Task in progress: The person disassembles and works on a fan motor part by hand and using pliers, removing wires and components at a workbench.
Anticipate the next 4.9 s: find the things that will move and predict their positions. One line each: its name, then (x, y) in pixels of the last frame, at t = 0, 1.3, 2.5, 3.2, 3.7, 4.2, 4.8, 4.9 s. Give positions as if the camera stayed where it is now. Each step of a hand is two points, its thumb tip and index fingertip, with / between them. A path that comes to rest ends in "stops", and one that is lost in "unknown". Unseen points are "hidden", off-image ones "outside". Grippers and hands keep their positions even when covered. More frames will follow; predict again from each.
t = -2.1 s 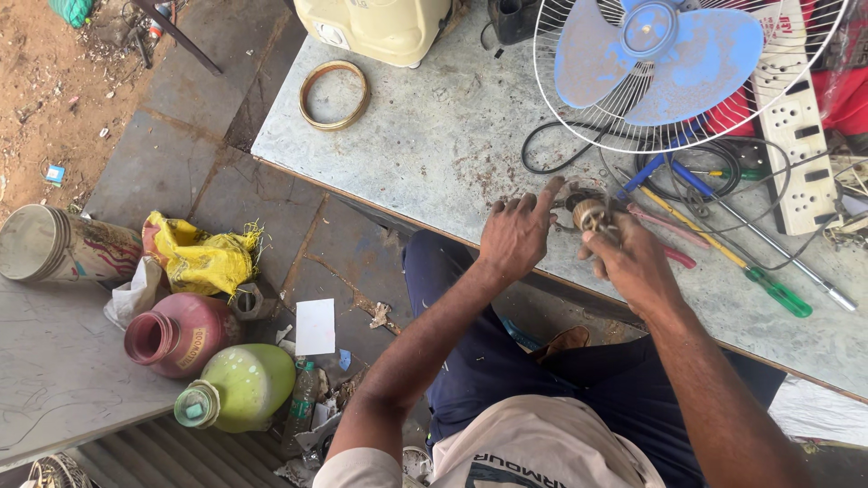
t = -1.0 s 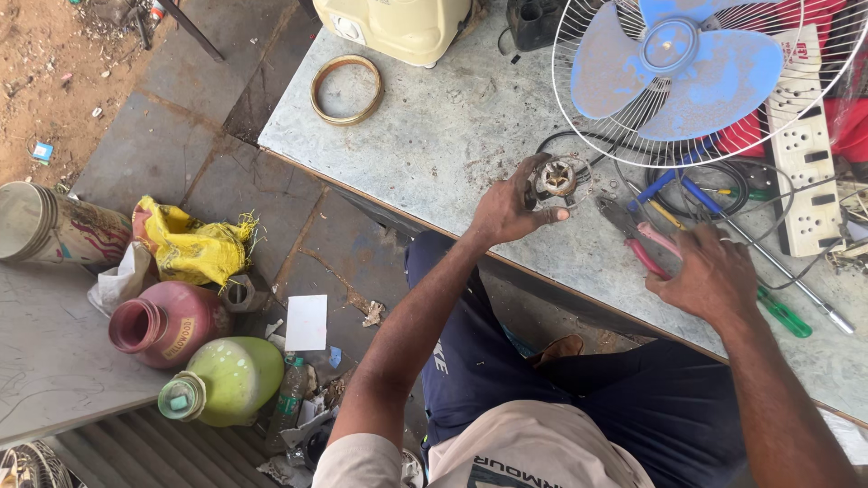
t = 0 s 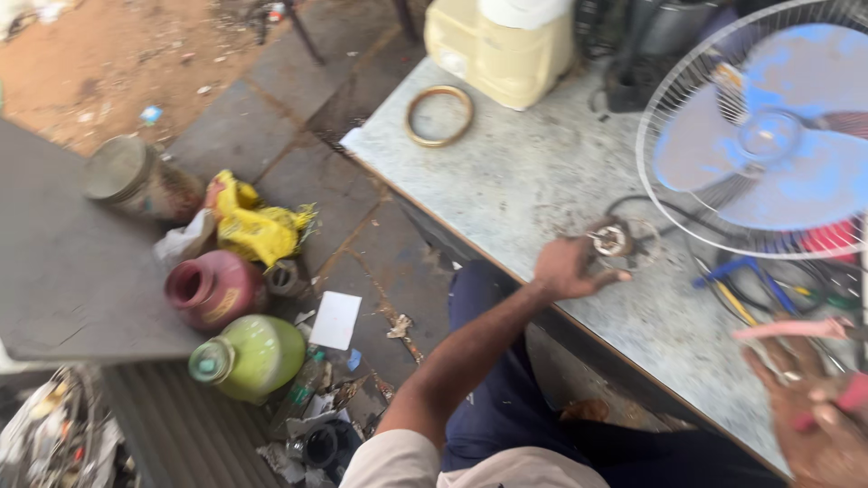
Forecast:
round metal motor end bracket: (610, 249) (641, 242) (647, 249) (655, 246) (598, 253) (608, 264) (638, 260) (642, 264)
copper-wound motor rotor with shaft: (610, 240) (653, 227) (656, 235) (670, 231) (602, 242) (611, 257) (642, 256) (655, 263)
red and pink handled pliers: (821, 366) (750, 286) (686, 321) (767, 271) (673, 289) (705, 283) outside (773, 327)
left hand: (627, 279)/(607, 220) (651, 274)/(632, 211) (653, 282)/(633, 206) (658, 277)/(644, 209) (606, 289)/(593, 215) (613, 295)/(600, 223) (634, 294)/(621, 223) (640, 298)/(627, 229)
right hand: (826, 408)/(812, 399) (742, 328)/(773, 286) (671, 350)/(685, 331) (734, 315)/(783, 292) (661, 330)/(694, 310) (692, 328)/(733, 314) (826, 341)/outside (736, 321)/(778, 316)

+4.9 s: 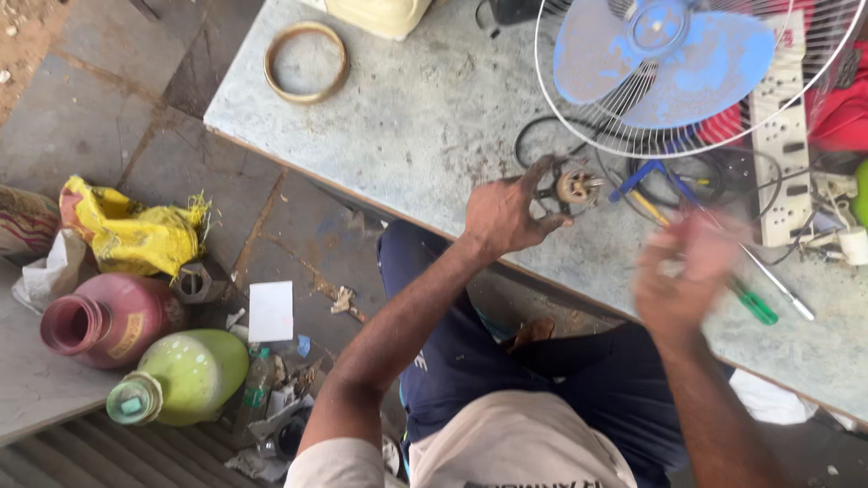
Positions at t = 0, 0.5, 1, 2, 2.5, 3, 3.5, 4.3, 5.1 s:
round metal motor end bracket: (564, 190) (567, 183) (534, 158) (548, 155) (573, 161) (568, 158) (592, 177) (527, 137) (483, 139)
copper-wound motor rotor with shaft: (576, 186) (574, 181) (536, 146) (557, 136) (585, 150) (577, 133) (607, 204) stops
red and pink handled pliers: (705, 237) (805, 222) (817, 159) (608, 185) (620, 191) (621, 189) (650, 226) (674, 254) (677, 257)
left hand: (569, 226)/(544, 154) (566, 216)/(545, 143) (548, 193)/(522, 123) (563, 188)/(545, 114) (573, 194)/(567, 126) (576, 188)/(559, 128) (578, 203)/(584, 144) (521, 167)/(512, 96) (474, 163)/(498, 135)
right hand: (666, 235)/(706, 223) (737, 242)/(818, 223) (775, 199)/(771, 204) (606, 208)/(635, 193) (630, 209)/(659, 190) (625, 224)/(641, 194) (638, 266)/(659, 264) (658, 290)/(712, 268) (664, 286)/(708, 275)

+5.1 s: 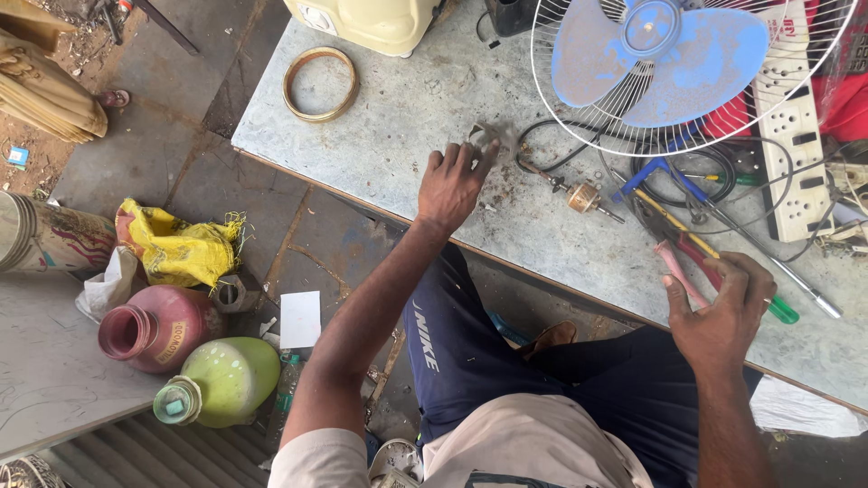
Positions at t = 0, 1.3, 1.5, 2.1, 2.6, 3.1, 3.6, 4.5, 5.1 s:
round metal motor end bracket: (480, 144) (589, 244) (598, 248) (540, 305) (530, 297) (531, 270) (511, 251) (525, 248) (502, 237)
small metal motor fitting: hidden hidden hidden hidden hidden (570, 281) (549, 253) (559, 250) outside
left hand: (473, 166)/(494, 139) (555, 283)/(554, 253) (565, 308)/(560, 266) (576, 343)/(548, 286) (564, 326)/(525, 275) (538, 303)/(512, 264) (525, 276)/(495, 244) (538, 262)/(504, 232) (497, 242)/(488, 218)
right hand: (665, 281)/(709, 268) (614, 278)/(624, 262) (620, 263)/(626, 256) (567, 288)/(549, 290) (568, 308)/(544, 292) (573, 281)/(571, 277) (565, 255)/(560, 255) (576, 249)/(568, 245) (866, 236)/(867, 236)

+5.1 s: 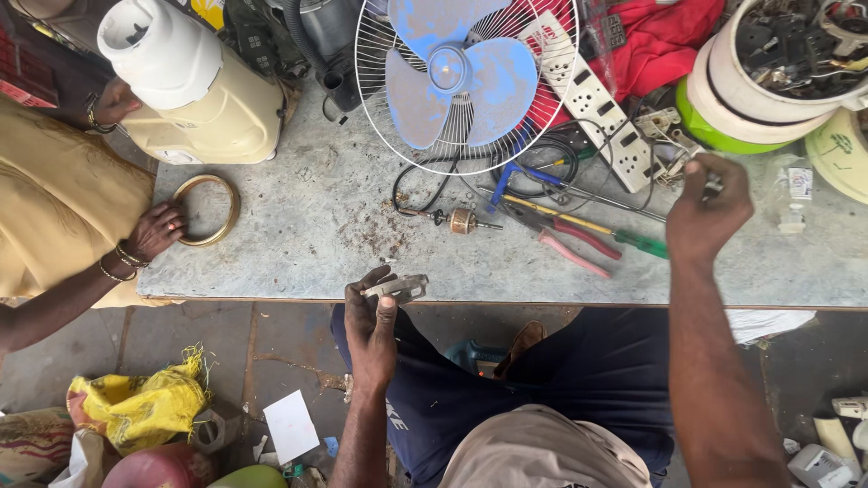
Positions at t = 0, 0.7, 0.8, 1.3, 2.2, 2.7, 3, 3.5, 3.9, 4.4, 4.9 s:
round metal motor end bracket: (396, 287) (429, 290) (448, 291) (473, 283) (465, 292) (453, 304) (390, 323) (372, 373) (436, 313) (481, 316) (650, 225)
left hand: (388, 295)/(380, 274) (406, 287)/(419, 270) (439, 307)/(426, 270) (481, 324)/(436, 275) (491, 328)/(426, 265) (480, 335)/(417, 281) (410, 366)/(341, 319) (378, 411)/(356, 339) (420, 349)/(441, 278) (508, 346)/(463, 283) (471, 343)/(439, 296)
right hand: (689, 165)/(691, 164) (618, 218)/(619, 219) (538, 271)/(532, 246) (496, 301)/(488, 242) (489, 327)/(474, 269) (489, 308)/(478, 275) (428, 304)/(412, 277) (404, 362)/(383, 321) (547, 291)/(520, 255) (517, 324)/(500, 299) (657, 242)/(658, 226)

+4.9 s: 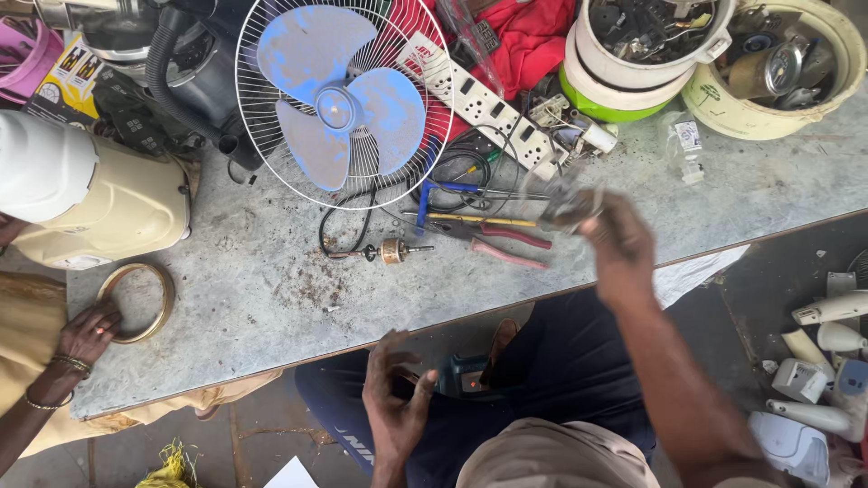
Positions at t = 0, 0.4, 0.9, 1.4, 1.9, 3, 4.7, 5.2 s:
round metal motor end bracket: (572, 206) outside outside hidden hidden hidden hidden hidden
copper-wound motor rotor with shaft: (393, 251) (393, 251) (393, 251) (393, 251) (393, 251) (434, 250) hidden hidden
left hand: (436, 368)/(393, 330) (406, 393)/(382, 373) (394, 383)/(372, 364) (388, 390)/(367, 372) (382, 390)/(359, 371) (389, 400)/(368, 380) (413, 237)/(370, 221) (417, 248)/(375, 228)
right hand: (583, 220)/(581, 204) outside outside outside (508, 117)/(498, 94) (429, 269)/(430, 234) outside outside

